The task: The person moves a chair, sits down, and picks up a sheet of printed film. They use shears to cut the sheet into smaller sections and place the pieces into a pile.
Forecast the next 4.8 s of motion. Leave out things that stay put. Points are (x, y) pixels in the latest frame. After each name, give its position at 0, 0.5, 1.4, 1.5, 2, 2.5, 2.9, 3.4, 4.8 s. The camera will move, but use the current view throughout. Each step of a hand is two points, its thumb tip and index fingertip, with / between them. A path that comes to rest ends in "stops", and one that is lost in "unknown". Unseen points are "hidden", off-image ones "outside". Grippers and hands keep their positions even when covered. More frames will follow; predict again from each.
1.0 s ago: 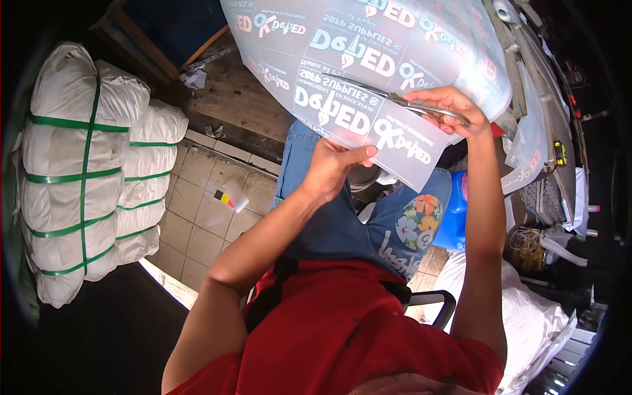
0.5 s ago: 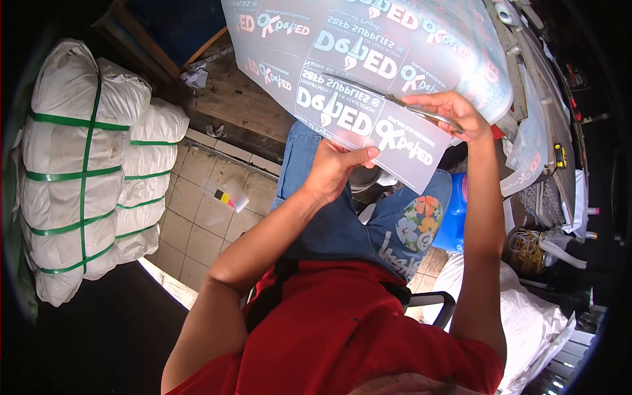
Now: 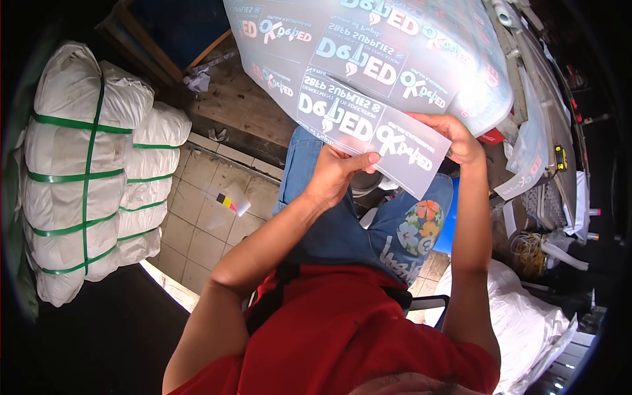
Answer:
metal shears: (399, 107) (392, 104) (394, 102) (392, 103) hidden hidden hidden hidden (304, 76)
strip of printed film: (371, 133) (370, 131) (370, 130) (369, 130) (368, 130) (367, 128) (366, 127) (341, 125) (245, 91)
left hand: (377, 155)/(375, 139) (376, 153)/(372, 137) (376, 155)/(373, 136) (376, 155)/(373, 135) (377, 154)/(372, 133) (376, 153)/(372, 137) (375, 153)/(372, 133) (374, 155)/(372, 138) (262, 105)/(240, 82)
right hand: (434, 143)/(405, 109) (436, 116)/(400, 104) (438, 110)/(397, 97) (437, 111)/(396, 99) (430, 111)/(389, 100) (422, 107)/(379, 98) (404, 111)/(371, 93) (373, 110)/(345, 85) (330, 86)/(310, 69)

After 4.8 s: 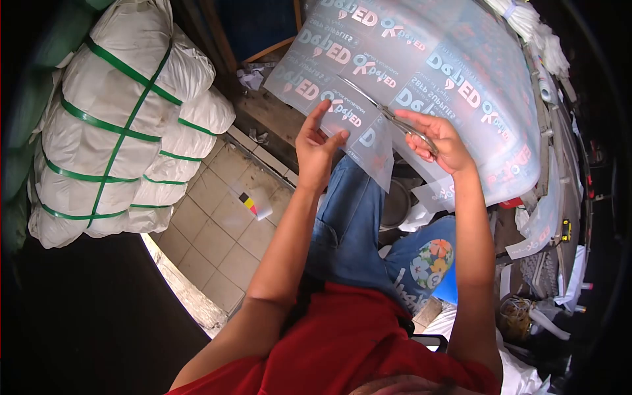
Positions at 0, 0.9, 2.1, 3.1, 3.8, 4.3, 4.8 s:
metal shears: (393, 118) (371, 95) (367, 95) (360, 87) (342, 73) (422, 89) (595, 284)
strip of printed film: (336, 111) (329, 106) (323, 101) (319, 101) (320, 100) (372, 130) (580, 251)
left hand: (350, 130)/(330, 101) (349, 131)/(330, 102) (344, 131)/(328, 101) (341, 129)/(323, 99) (341, 131)/(325, 99) (360, 143)/(359, 121) (593, 241)/(606, 231)
right hand: (414, 134)/(397, 113) (392, 102)/(374, 90) (368, 98)/(351, 82) (351, 84)/(337, 77) (336, 76)/(324, 69) (432, 113)/(418, 80) unknown

